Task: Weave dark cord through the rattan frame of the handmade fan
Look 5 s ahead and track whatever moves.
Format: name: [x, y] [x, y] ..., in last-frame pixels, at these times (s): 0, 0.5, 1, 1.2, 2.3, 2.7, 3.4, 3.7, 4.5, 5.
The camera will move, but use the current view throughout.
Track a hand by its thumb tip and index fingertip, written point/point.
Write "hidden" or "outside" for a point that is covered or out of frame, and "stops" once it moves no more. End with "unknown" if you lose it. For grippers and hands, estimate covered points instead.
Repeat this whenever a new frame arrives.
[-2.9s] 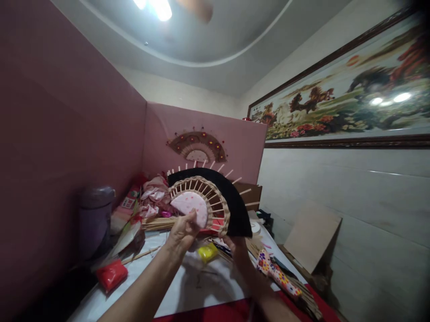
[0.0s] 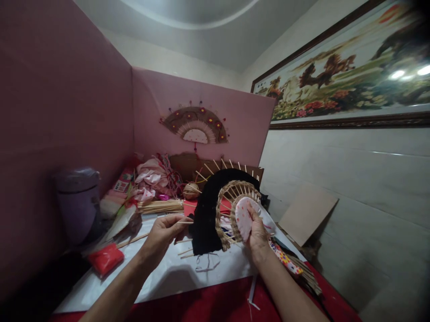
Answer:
handmade rattan fan with black woven band: [227, 204] [224, 206] [232, 200] [234, 199] [242, 197] [242, 198] stops
left hand: [189, 220]/[192, 222] [196, 228]/[198, 229] [190, 224]/[194, 227] [189, 223]/[191, 225] [190, 227]/[194, 224] [191, 226]/[195, 225] [192, 226]/[193, 231] [189, 225]/[190, 228] [196, 235]/[200, 237] [198, 233]/[201, 240]
right hand: [247, 205]/[245, 204] [243, 207]/[240, 206] [252, 204]/[249, 203] [254, 203]/[252, 203] [262, 202]/[256, 202] [261, 202]/[256, 203] [262, 203]/[257, 203] [263, 202]/[258, 202] [262, 204]/[255, 203] [261, 204]/[253, 204]

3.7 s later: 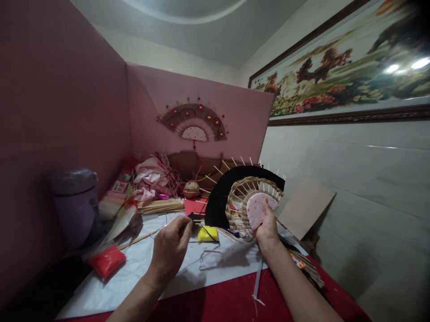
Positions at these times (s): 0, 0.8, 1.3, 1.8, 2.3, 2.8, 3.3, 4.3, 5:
left hand: [191, 224]/[193, 227] [198, 234]/[203, 236] [200, 232]/[204, 238] [198, 234]/[200, 239] [196, 236]/[201, 240] [197, 234]/[202, 236] [199, 236]/[204, 239] [201, 233]/[200, 240] [200, 225]/[196, 233]

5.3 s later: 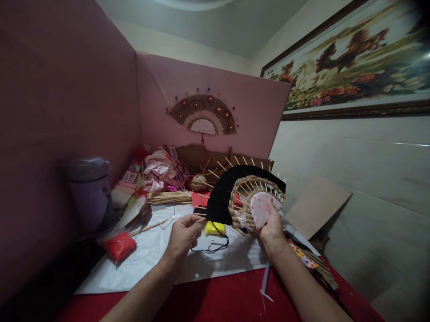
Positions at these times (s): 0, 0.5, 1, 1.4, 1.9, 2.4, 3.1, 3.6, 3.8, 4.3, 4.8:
handmade rattan fan with black woven band: [246, 193] [247, 195] [249, 194] [249, 194] [249, 195] [247, 195] [246, 196] [244, 196] [246, 197] [247, 196] [240, 186]
left hand: [207, 218]/[202, 225] [200, 217]/[201, 219] [200, 218]/[197, 217] [198, 219]/[198, 222] [200, 223]/[205, 222] [201, 222]/[206, 221] [200, 213]/[197, 219] [208, 222]/[205, 225] [206, 219]/[208, 226] [208, 225]/[210, 235] [200, 218]/[201, 229]
right hand: [268, 198]/[262, 197] [268, 197]/[262, 197] [270, 197]/[265, 196] [271, 198]/[266, 197] [271, 198]/[265, 197] [269, 197]/[264, 198] [266, 197]/[261, 197] [265, 199]/[261, 199] [269, 200]/[264, 199] [268, 199]/[263, 199] [252, 199]/[252, 195]

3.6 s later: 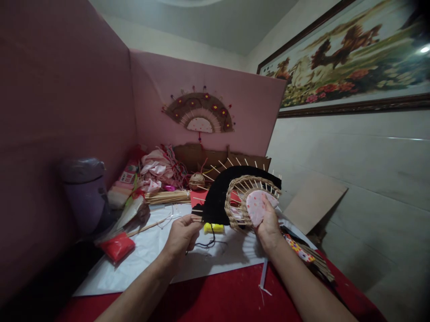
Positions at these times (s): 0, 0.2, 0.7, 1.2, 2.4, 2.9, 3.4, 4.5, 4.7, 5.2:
handmade rattan fan with black woven band: [241, 193] [244, 194] [244, 193] [237, 184] [243, 185] [240, 185] [233, 190] [227, 199] [226, 200] [227, 203]
left hand: [206, 220]/[203, 223] [204, 217]/[206, 225] [205, 223]/[208, 233] [198, 216]/[198, 227] [197, 211]/[199, 217] [196, 211]/[196, 216] [193, 216]/[191, 220] [196, 212]/[195, 214] [194, 213]/[194, 214] [192, 217]/[194, 215]
right hand: [262, 196]/[258, 196] [266, 197]/[261, 196] [265, 196]/[260, 196] [248, 196]/[249, 192] [251, 199]/[251, 195] [250, 199]/[249, 195] [246, 202]/[246, 196] [243, 205]/[240, 200] stops

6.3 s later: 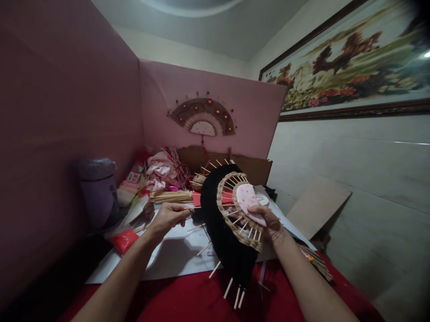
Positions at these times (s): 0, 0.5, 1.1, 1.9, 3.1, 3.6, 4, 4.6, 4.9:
handmade rattan fan with black woven band: [228, 210] [226, 215] [228, 219] [223, 224] [221, 231] [220, 232] [219, 234] [219, 238] [217, 241]
left hand: [195, 210]/[194, 215] [189, 207]/[185, 215] [177, 204]/[175, 206] [188, 202]/[184, 209] [188, 205]/[180, 214] [184, 204]/[179, 210] [178, 203]/[169, 212] [178, 201]/[175, 207] [181, 202]/[172, 207]
right hand: [249, 211]/[238, 206] [245, 214]/[239, 209] [250, 216]/[238, 211] [248, 222]/[233, 216] [250, 228]/[235, 221] [249, 228]/[234, 223] [248, 231]/[233, 224] [248, 232]/[230, 224] [248, 234]/[229, 225]

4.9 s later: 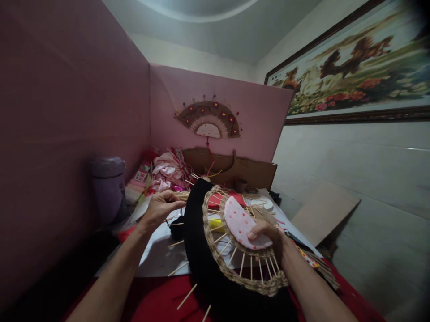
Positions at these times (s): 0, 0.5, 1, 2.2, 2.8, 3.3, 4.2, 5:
handmade rattan fan with black woven band: [221, 241] [221, 245] [222, 241] [239, 194] [250, 187] [256, 184] [257, 184] hidden
ball of black cord: [177, 228] [177, 228] [177, 228] [199, 285] [206, 260] [183, 181] hidden hidden
left hand: [187, 202]/[178, 206] [180, 208]/[170, 211] unknown
right hand: [252, 237]/[233, 227] [256, 240]/[233, 226] [255, 237]/[236, 226] [254, 201]/[250, 198] [263, 197]/[260, 193] [267, 196]/[263, 192] [262, 199]/[262, 195] unknown

